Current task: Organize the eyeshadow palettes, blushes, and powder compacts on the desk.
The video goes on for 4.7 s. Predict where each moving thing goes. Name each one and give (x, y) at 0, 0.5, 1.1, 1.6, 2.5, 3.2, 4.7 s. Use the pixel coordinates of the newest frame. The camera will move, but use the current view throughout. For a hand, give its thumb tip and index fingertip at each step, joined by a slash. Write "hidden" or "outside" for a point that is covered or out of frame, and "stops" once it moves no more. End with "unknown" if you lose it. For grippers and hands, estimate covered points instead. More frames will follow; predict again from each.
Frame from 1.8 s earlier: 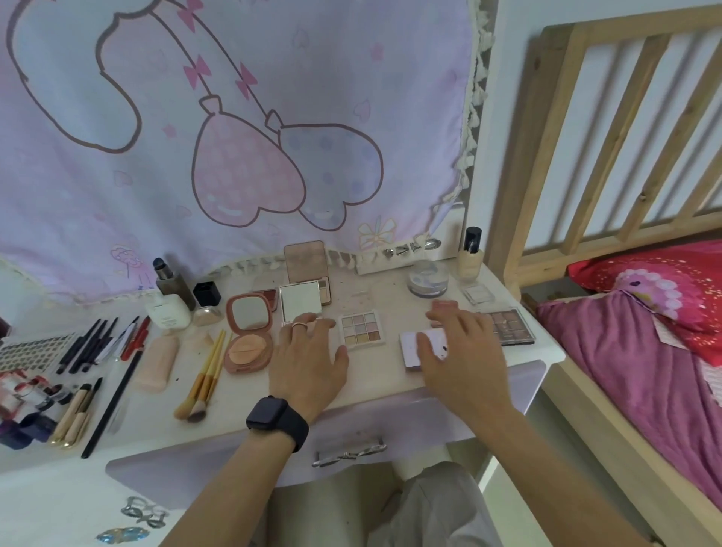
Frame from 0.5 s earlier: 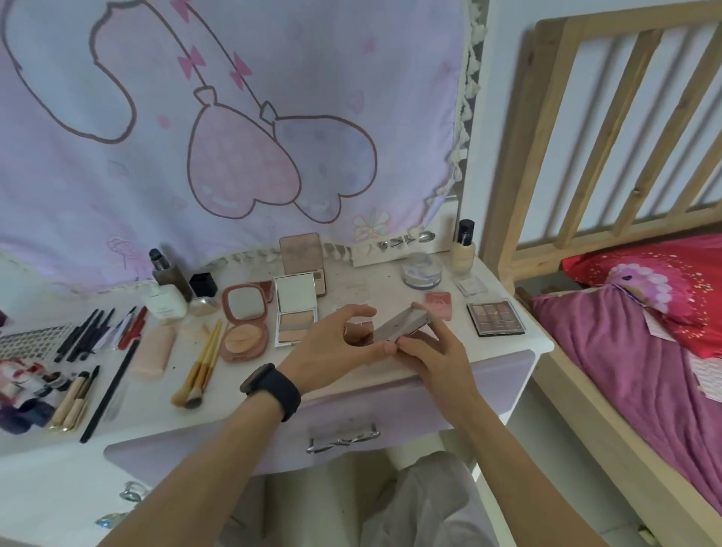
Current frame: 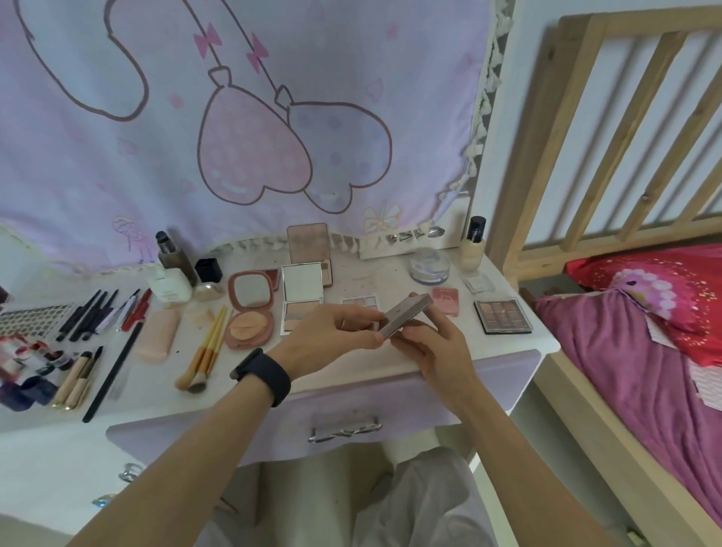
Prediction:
silver rectangular powder compact: (405, 315) (401, 319) (414, 314) (384, 311) (362, 321) (363, 327) (372, 300)
left hand: (381, 339)/(389, 320) (376, 340)/(388, 323) (400, 324)/(395, 324) (365, 285)/(376, 301) (364, 340)/(363, 308) (370, 345)/(372, 320) (378, 297)/(373, 290)
right hand: (403, 333)/(401, 303) (396, 328)/(401, 300) (404, 329)/(414, 306) (408, 316)/(408, 310) (381, 319)/(383, 304) (364, 326)/(360, 296) (386, 294)/(374, 297)

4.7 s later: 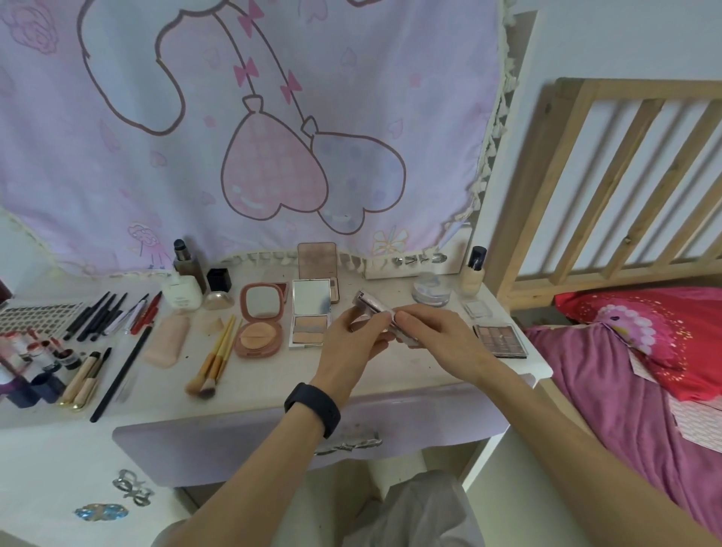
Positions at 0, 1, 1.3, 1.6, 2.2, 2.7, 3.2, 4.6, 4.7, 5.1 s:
silver rectangular powder compact: (384, 317) (378, 310) (394, 315) (382, 325) (387, 328) (391, 307) (384, 279) (390, 274) (390, 276) (391, 280)
left hand: (390, 315)/(383, 308) (378, 323)/(381, 326) (393, 332)/(396, 313) (386, 324)/(385, 302) (387, 322)/(388, 303) (394, 298)/(388, 274) (375, 271)/(389, 274) (372, 290)/(378, 281) (377, 291)/(381, 285) (379, 315)/(384, 304)
right hand: (398, 313)/(385, 314) (383, 329)/(405, 283) (390, 320)/(394, 293) (380, 311)/(369, 297) (383, 313)/(380, 326) (389, 298)/(368, 289) (385, 260)/(378, 271) (412, 288)/(402, 282) (414, 291)/(404, 284) (417, 293)/(406, 288)

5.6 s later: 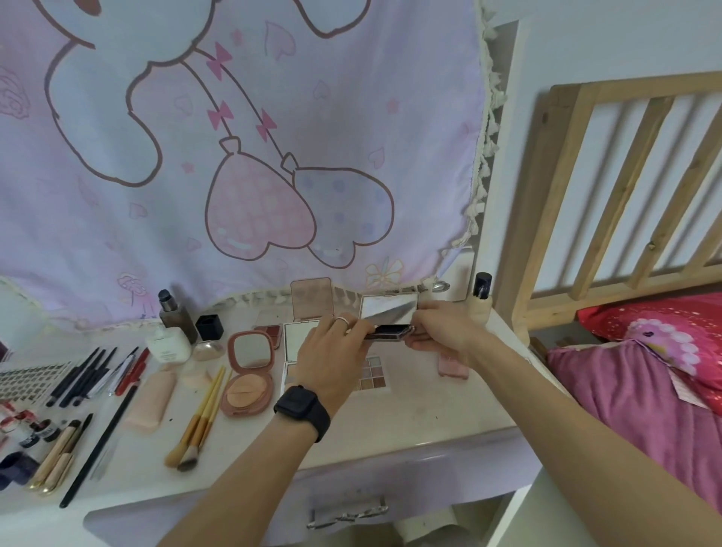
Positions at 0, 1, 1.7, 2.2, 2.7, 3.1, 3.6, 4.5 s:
silver rectangular powder compact: (387, 318) (383, 306) (338, 306) (354, 313) (379, 327) (376, 331) (375, 336) (382, 337)
white nine-pan eyeshadow palette: (371, 374) (371, 374) (371, 374) (371, 374) (371, 374) (371, 374) (371, 374) (370, 406)
left hand: (366, 345)/(365, 333) (345, 317)/(342, 302) (318, 313)/(308, 294) (346, 315)/(329, 302) (370, 377)/(343, 339) (371, 403)/(366, 388) (364, 417)/(363, 402) (362, 423)/(364, 402)
right hand: (418, 328)/(406, 322) (409, 300)/(405, 286) (376, 292)/(372, 278) (377, 300)/(377, 304) (403, 328)/(400, 326) (380, 344)/(391, 334) (376, 355)/(394, 332) (395, 356)/(404, 334)

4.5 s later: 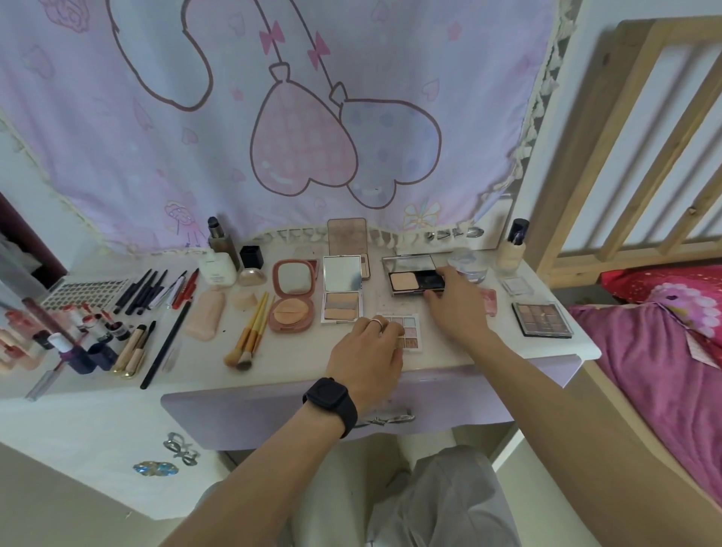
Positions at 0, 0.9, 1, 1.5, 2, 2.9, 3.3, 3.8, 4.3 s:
small pink blush: (487, 301) (487, 301) (487, 301) (487, 301) (487, 301) (428, 369) (372, 383) (354, 383) (350, 378)
white nine-pan eyeshadow palette: (403, 333) (406, 360) (409, 353) (403, 329) (395, 333) stops
left hand: (398, 343)/(400, 327) (401, 375)/(403, 346) (404, 367)/(404, 340) (400, 338)/(398, 322) (393, 348)/(386, 327) (380, 356)/(377, 332) (375, 395)/(371, 364) (356, 394)/(355, 370) (336, 368)/(353, 363)
right hand: (428, 292)/(437, 274) (420, 310)/(412, 298) (418, 302)/(413, 291) (426, 314)/(421, 302) (468, 320)/(484, 301) (427, 373)/(441, 363) (388, 406)/(391, 382) (368, 404)/(363, 392) (366, 407)/(364, 381)

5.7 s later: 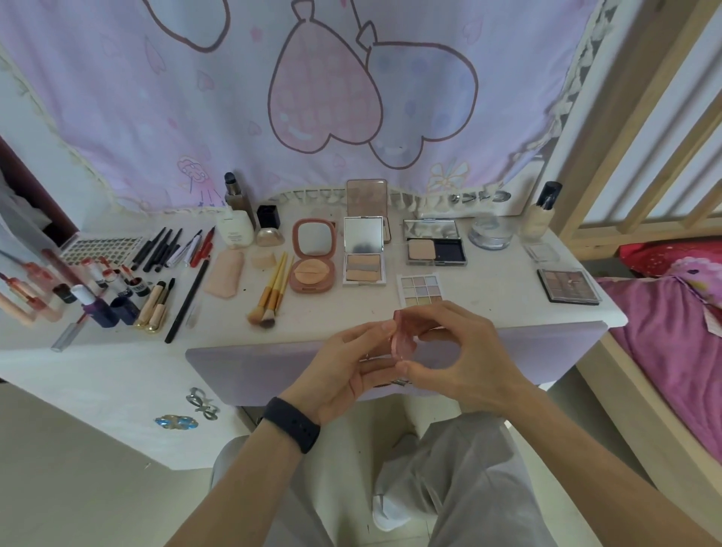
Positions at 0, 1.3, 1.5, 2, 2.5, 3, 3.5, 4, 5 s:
small pink blush: (403, 336) (430, 280) (443, 278) (442, 276) (447, 283) (470, 287) (472, 290) (462, 288) (463, 289)
clear blush lid: hidden hidden hidden hidden (422, 258) (452, 251) (457, 253) (452, 250) (451, 251)
left hand: (393, 324)/(410, 329) (411, 266)/(421, 263) (435, 266)/(427, 254) (456, 287)/(445, 250) (436, 246)/(439, 252) (460, 233)/(463, 241) (467, 241)/(466, 256) (453, 237)/(451, 246) (429, 302)/(419, 254)
right hand: (398, 365)/(399, 313) (443, 277)/(449, 281) (461, 271)/(461, 276) (459, 281)/(444, 270) (465, 287)/(457, 264) (483, 303)/(491, 287) (479, 296)/(491, 286) (478, 292)/(477, 288) (482, 304)/(482, 302)

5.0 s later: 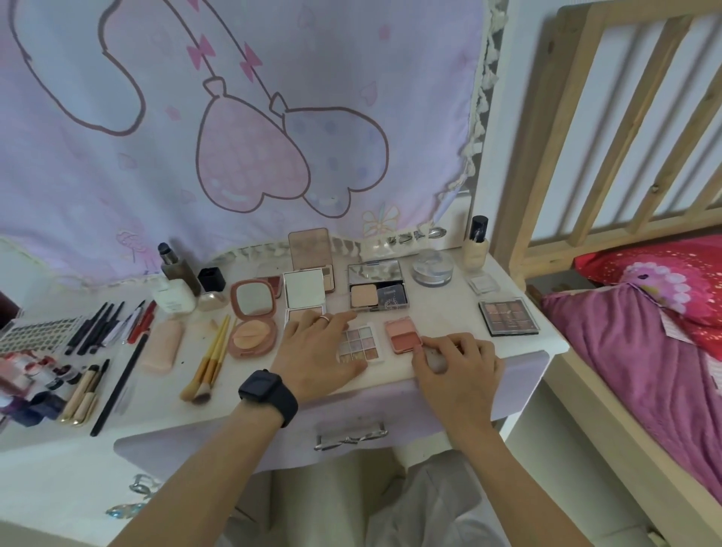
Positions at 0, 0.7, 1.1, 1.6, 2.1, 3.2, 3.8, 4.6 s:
black nine-pan eyeshadow palette: (508, 317) (506, 316) (510, 319) (360, 405) (321, 422) (319, 411) (358, 387) (437, 361)
left hand: (366, 355)/(355, 305) (417, 408)/(426, 364) (417, 413)/(424, 365) (352, 416)/(348, 380) (318, 427)/(314, 399) (292, 405)/(336, 394) (332, 380)/(358, 376) (361, 359)/(377, 351)
right hand: (422, 349)/(424, 345) (485, 330)/(516, 314) (497, 325)/(519, 318) (370, 431)/(375, 410) (331, 440)/(324, 424) (351, 367)/(340, 376) (398, 357)/(376, 358) (463, 332)/(454, 330)

